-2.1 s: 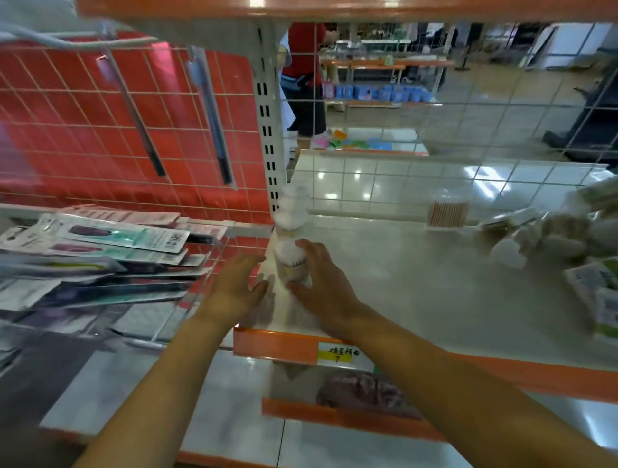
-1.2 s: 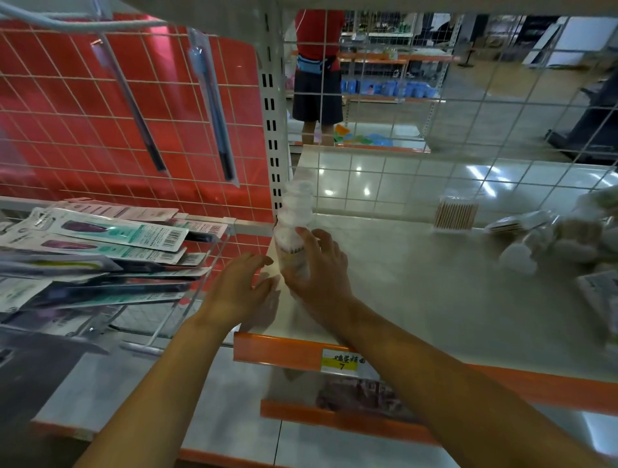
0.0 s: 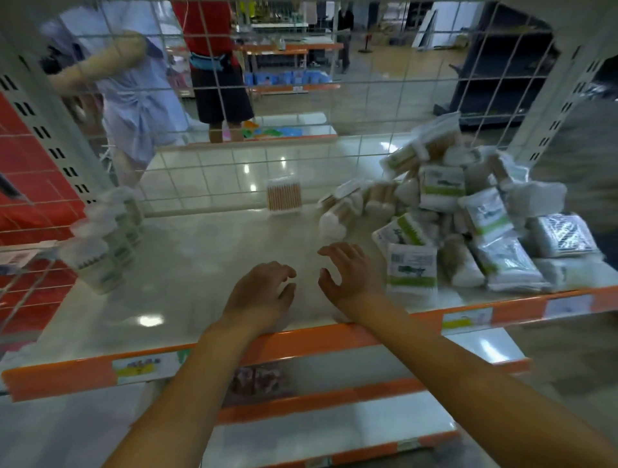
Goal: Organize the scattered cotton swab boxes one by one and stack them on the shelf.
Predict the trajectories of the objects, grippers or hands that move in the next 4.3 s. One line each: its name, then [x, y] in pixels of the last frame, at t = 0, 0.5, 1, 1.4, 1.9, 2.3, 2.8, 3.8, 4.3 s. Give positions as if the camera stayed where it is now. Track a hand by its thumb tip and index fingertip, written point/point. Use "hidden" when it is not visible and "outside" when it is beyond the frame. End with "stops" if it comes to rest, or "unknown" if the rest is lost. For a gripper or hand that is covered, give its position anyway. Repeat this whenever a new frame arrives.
green-label bag of cotton swabs: [411, 268] [410, 276] [403, 286] [391, 279] [323, 247] [316, 244] [316, 245] [286, 199] [282, 198]
left hand: [294, 276]/[296, 266] [361, 272]/[361, 262] [343, 276]/[344, 267] [326, 277]/[327, 268] [320, 272]/[296, 243] [303, 256]/[290, 236] [319, 271]/[320, 251] [253, 267]/[260, 255] [256, 272]/[263, 268]
right hand: [320, 270]/[318, 261] [399, 257]/[386, 238] [400, 267]/[393, 254] [376, 254]/[359, 236] [341, 249]/[357, 239] [338, 253]/[346, 248] [310, 255]/[312, 242] [300, 193]/[292, 181] [296, 192]/[294, 178]

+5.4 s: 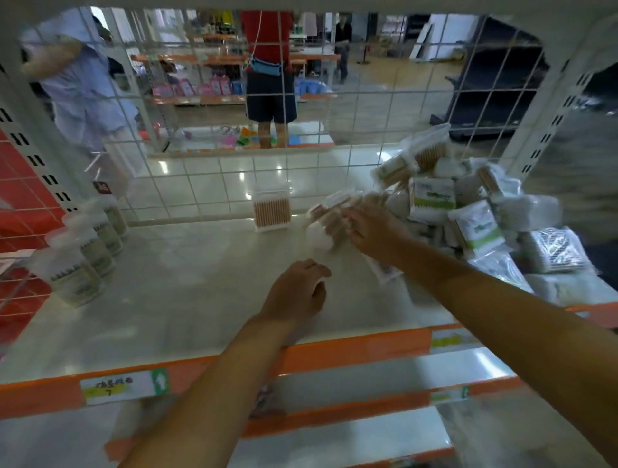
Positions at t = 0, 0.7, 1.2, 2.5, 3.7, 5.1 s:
green-label bag of cotton swabs: [385, 267] [398, 250] [382, 249] [340, 264] [276, 216] [270, 214]
left hand: [319, 279]/[329, 265] [401, 259]/[393, 233] [373, 266]/[368, 239] [336, 261]/[327, 230] [267, 207]/[263, 197] [325, 204]/[327, 181]
right hand: [347, 223]/[340, 210] [416, 271]/[407, 273] [401, 282]/[389, 283] [344, 270]/[337, 249] [311, 258]/[305, 246] [340, 197]/[336, 185]

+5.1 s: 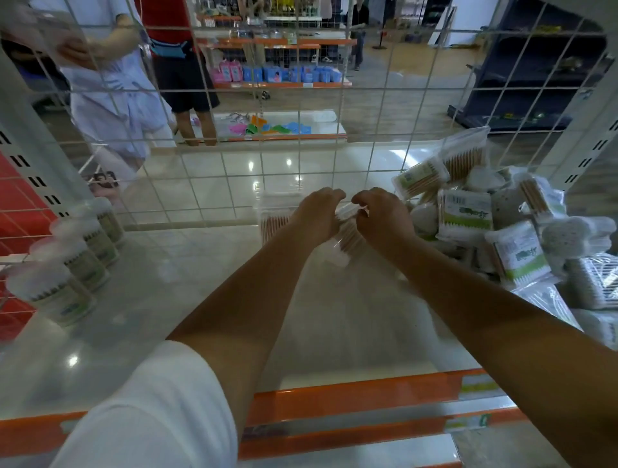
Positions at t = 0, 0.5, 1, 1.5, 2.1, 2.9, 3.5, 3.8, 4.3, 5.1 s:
clear bag of cotton swabs: [349, 210] [353, 209] [346, 207] [331, 293] [340, 280] [280, 226] [281, 235] stops
heart-shaped cotton swab tub: [346, 245] [346, 245] [346, 245] [346, 245] [346, 245] [346, 245] [346, 245] [346, 245] [346, 246] [357, 257]
left hand: [341, 215]/[343, 189] [348, 212]/[344, 203] [336, 202]/[334, 178] [319, 298]/[316, 274] [329, 286]/[325, 257] [232, 302]/[231, 281] [233, 310]/[237, 290] [252, 298]/[255, 280] [310, 270]/[312, 259] [288, 298]/[297, 283]
right hand: [359, 209]/[353, 194] [364, 211]/[360, 201] [381, 211]/[379, 194] [353, 302]/[358, 279] [357, 286]/[362, 243] [293, 230]/[300, 203] [298, 246]/[298, 212] [303, 236]/[308, 197] [352, 243]/[337, 227] [348, 253]/[343, 240]

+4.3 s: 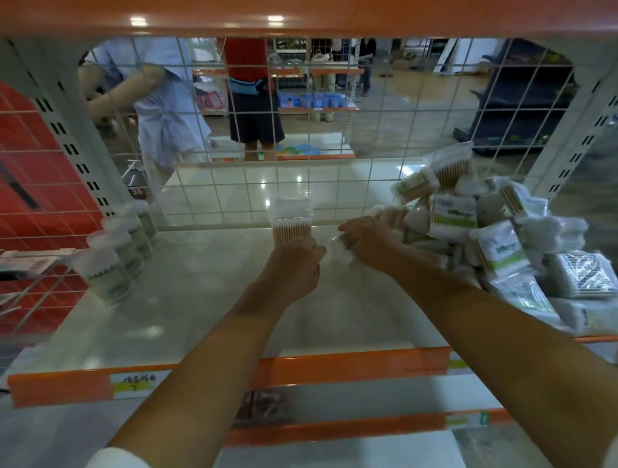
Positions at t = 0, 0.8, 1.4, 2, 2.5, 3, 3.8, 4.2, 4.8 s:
heart-shaped cotton swab tub: [349, 241] [357, 251] [327, 272] [328, 267] [326, 279] [223, 295] [81, 296] [88, 295] [91, 290]
left hand: [316, 259]/[319, 252] [297, 285]/[305, 272] [330, 287]/[312, 255] [312, 273]/[310, 238] [324, 285]/[297, 242] [228, 309]/[207, 260] [83, 304]/[64, 263] [89, 301]/[74, 267] [80, 296]/[75, 273]
right hand: [354, 241]/[341, 227] [351, 249]/[346, 238] [331, 267]/[338, 250] [344, 250]/[340, 253] [344, 252]/[322, 264] [246, 275]/[234, 273] [122, 316]/[119, 297] [127, 317]/[126, 300] [120, 311]/[122, 291]

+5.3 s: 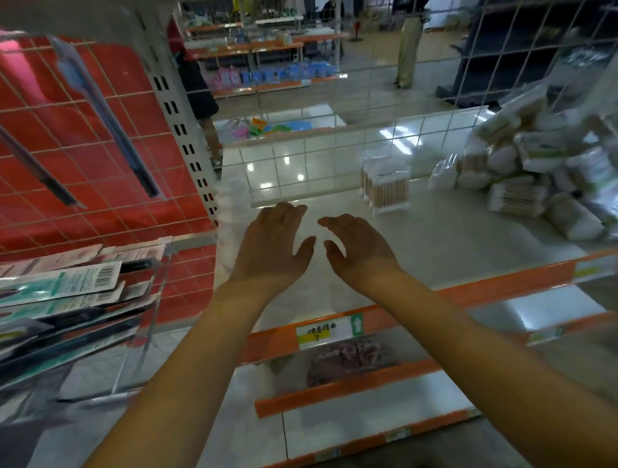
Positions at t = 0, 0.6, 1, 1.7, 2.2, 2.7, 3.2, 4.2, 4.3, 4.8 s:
clear tub of wooden cotton swabs: [518, 199] [518, 199] [514, 198] [497, 202] [519, 178] [515, 190] [523, 189] [457, 228] [436, 237] [302, 273]
left hand: [312, 237]/[300, 208] [458, 221]/[443, 196] [508, 217]/[493, 196] [507, 221]/[490, 203] [552, 195]/[511, 167] [548, 202]/[542, 178] [549, 199]/[550, 175] [478, 226]/[479, 199] [456, 235]/[453, 208] [300, 270]/[303, 238]
right hand: [325, 235]/[317, 209] [470, 224]/[460, 205] [541, 192]/[515, 198] [517, 201]/[510, 195] [541, 186]/[560, 143] [541, 187]/[541, 163] [544, 180]/[562, 155] [463, 243]/[462, 229] [445, 251]/[436, 232] [354, 279]/[341, 242]

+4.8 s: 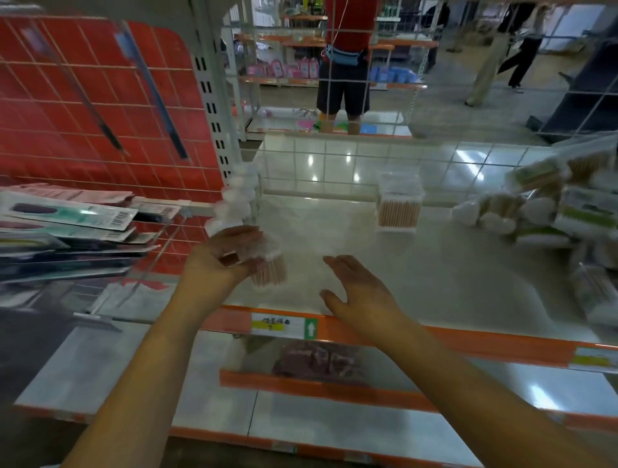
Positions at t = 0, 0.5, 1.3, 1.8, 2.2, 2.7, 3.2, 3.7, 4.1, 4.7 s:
clear tub of wooden cotton swabs: [264, 263] [214, 273] [216, 271] [216, 270] [216, 269] hidden hidden hidden hidden hidden
green-label bag of cotton swabs: [587, 214] [587, 214] [587, 214] [587, 214] [587, 214] [587, 214] [587, 214] [582, 212] [592, 236] outside
left hand: [264, 261]/[266, 231] [216, 273]/[217, 244] [210, 269]/[217, 241] [262, 274]/[267, 257] [358, 306]/[366, 271] [511, 300]/[502, 268] outside/[590, 281] outside/[617, 252] outside outside
right hand: [318, 285]/[320, 247] [287, 291]/[290, 256] [280, 288]/[282, 257] [301, 289]/[305, 262] [396, 299]/[398, 274] [534, 302]/[518, 283] outside outside/[613, 214] outside outside

